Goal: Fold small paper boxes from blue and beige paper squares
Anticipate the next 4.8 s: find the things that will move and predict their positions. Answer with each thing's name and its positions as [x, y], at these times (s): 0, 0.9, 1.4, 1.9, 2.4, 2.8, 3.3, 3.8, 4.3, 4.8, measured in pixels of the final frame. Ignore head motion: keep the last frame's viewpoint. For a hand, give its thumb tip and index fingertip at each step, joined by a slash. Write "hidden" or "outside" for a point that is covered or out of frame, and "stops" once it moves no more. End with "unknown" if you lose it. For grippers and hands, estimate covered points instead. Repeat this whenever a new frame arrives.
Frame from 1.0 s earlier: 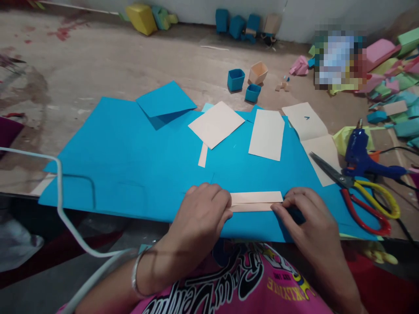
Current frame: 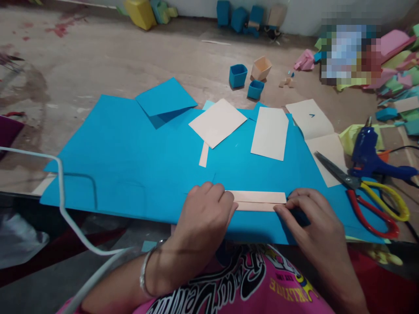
left hand: [233, 201]/[227, 209] [242, 216]/[244, 213] [235, 217]/[244, 212] [236, 238]/[261, 211] [250, 224]/[258, 213] [253, 223]/[261, 212] [255, 219]/[269, 208] [229, 228]/[235, 219] [237, 229]/[230, 214] [237, 212]/[239, 205]
right hand: [281, 206]/[289, 212] [281, 204]/[286, 198] [271, 220]/[257, 211] [276, 222]/[263, 211] [282, 225]/[267, 209] [289, 221]/[275, 207] [281, 220]/[270, 207] [291, 220]/[272, 207] [289, 222]/[273, 208] [281, 213]/[272, 205]

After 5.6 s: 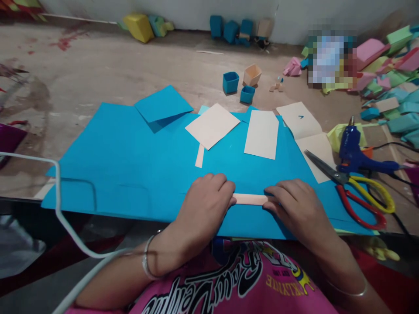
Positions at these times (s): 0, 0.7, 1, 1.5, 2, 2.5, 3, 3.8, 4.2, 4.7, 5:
folded beige paper strip: [249, 200] [251, 205] [251, 208] [251, 201] [249, 192] [247, 189] [248, 194] [252, 195] stops
left hand: [235, 198]/[229, 198] [243, 203]/[234, 206] [251, 212]/[243, 206] [244, 200]/[243, 205] [238, 189]/[239, 193] [242, 193]/[247, 194] [239, 198]/[250, 197] [246, 208]/[245, 207] [261, 236]/[260, 196] [258, 234]/[251, 197] [256, 230]/[248, 199]
right hand: [264, 202]/[266, 196] [272, 206]/[272, 210] [265, 212]/[261, 211] [264, 204]/[263, 206] [263, 189]/[267, 189] [268, 188]/[266, 188] [275, 192]/[275, 198] [271, 189]/[272, 191] [271, 190]/[275, 195] [253, 212]/[253, 191] [269, 203]/[268, 185]

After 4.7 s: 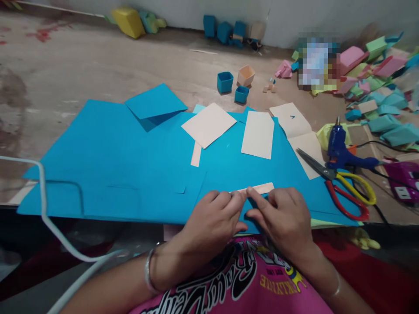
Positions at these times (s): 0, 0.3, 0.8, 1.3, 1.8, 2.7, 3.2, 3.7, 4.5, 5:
folded beige paper strip: [244, 192] [247, 192] [246, 192] [253, 191] [242, 194] [244, 193] [243, 192] [241, 188] [241, 135] [236, 145]
left hand: [254, 230]/[247, 194] [252, 226]/[244, 196] [248, 227]/[244, 195] [259, 235]/[250, 189] [224, 230]/[219, 197] [229, 233]/[220, 196] [248, 238]/[238, 195] [226, 229]/[225, 208] [240, 133]/[236, 137] [238, 138]/[230, 143]
right hand: [249, 209]/[248, 188] [264, 200]/[263, 183] [271, 204]/[270, 187] [257, 204]/[255, 188] [258, 204]/[257, 188] [270, 202]/[270, 183] [254, 202]/[252, 185] [253, 191]/[251, 187] [239, 142]/[244, 147] [249, 146]/[234, 142]

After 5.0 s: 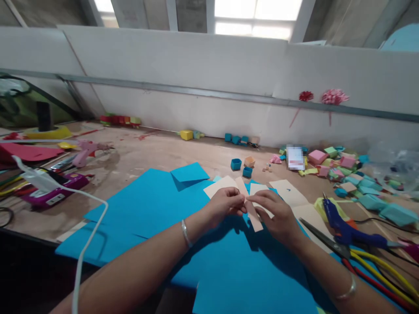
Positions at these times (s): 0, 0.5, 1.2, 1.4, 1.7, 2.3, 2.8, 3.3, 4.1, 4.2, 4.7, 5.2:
folded beige paper strip: [249, 204] [247, 208] [243, 255] [243, 268] [247, 256] [251, 210] [258, 211] [258, 209] [258, 212] [257, 211] [260, 208] [258, 207]
left hand: [250, 198]/[244, 202] [254, 205]/[247, 202] [242, 269]/[251, 265] [215, 266]/[251, 278] [249, 217]/[251, 253] [255, 197]/[257, 208] [256, 206]/[259, 214] [257, 205]/[257, 208] [254, 205]/[256, 206] stops
right hand: [259, 206]/[247, 201] [254, 210]/[248, 212] [254, 275]/[259, 285] [258, 293]/[257, 300] [253, 276]/[247, 278] [256, 211]/[261, 220] [264, 212]/[268, 221] [267, 213]/[266, 219] [267, 215]/[268, 222] [266, 213]/[267, 219] [264, 210]/[264, 213] [265, 209]/[266, 214]

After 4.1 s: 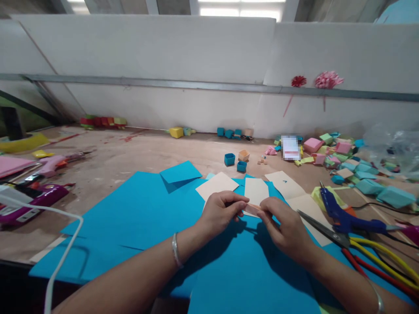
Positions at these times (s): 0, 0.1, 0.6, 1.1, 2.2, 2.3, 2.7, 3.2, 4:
left hand: [248, 203]/[250, 203] [247, 203]/[249, 202] [247, 200]/[248, 199] [247, 200]/[248, 201] [244, 200]/[247, 200] [244, 199]/[246, 200] [245, 202]/[248, 198] [245, 210]/[249, 210] [248, 215]/[249, 218]
right hand: [261, 212]/[264, 220] [260, 211]/[263, 216] [259, 207]/[259, 209] [260, 206]/[261, 210] [261, 209]/[263, 219] [262, 211]/[264, 221] [263, 202]/[258, 201] [259, 210]/[256, 204] [257, 212]/[258, 220]

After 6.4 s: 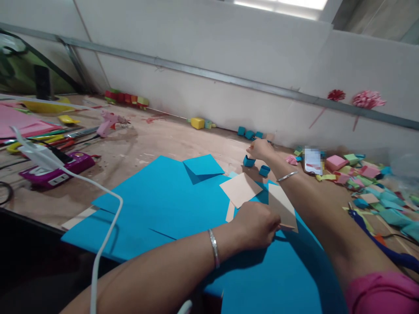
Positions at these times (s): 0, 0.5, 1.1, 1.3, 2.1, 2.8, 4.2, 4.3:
folded beige paper strip: [285, 227] [284, 228] [285, 228] [284, 228] [277, 215] [285, 225] [282, 215] [282, 215]
small beige paper box: [249, 151] [233, 160] [236, 158] stops
larger blue paper box: [249, 161] [247, 156] [244, 149] [238, 152] [250, 161] [254, 160] stops
left hand: [278, 229]/[272, 230] [277, 230]/[271, 232] [276, 229]/[271, 231] [275, 230]/[271, 231] [270, 214]/[268, 219] [287, 228]/[281, 235] [275, 200]/[274, 210] [274, 198]/[273, 209]
right hand: [248, 150]/[252, 146] [235, 156]/[237, 152] [245, 152]/[242, 146] [237, 153]/[236, 148] [250, 159]/[251, 154] [288, 225]/[286, 233] [288, 223]/[293, 233] [289, 223]/[294, 234]

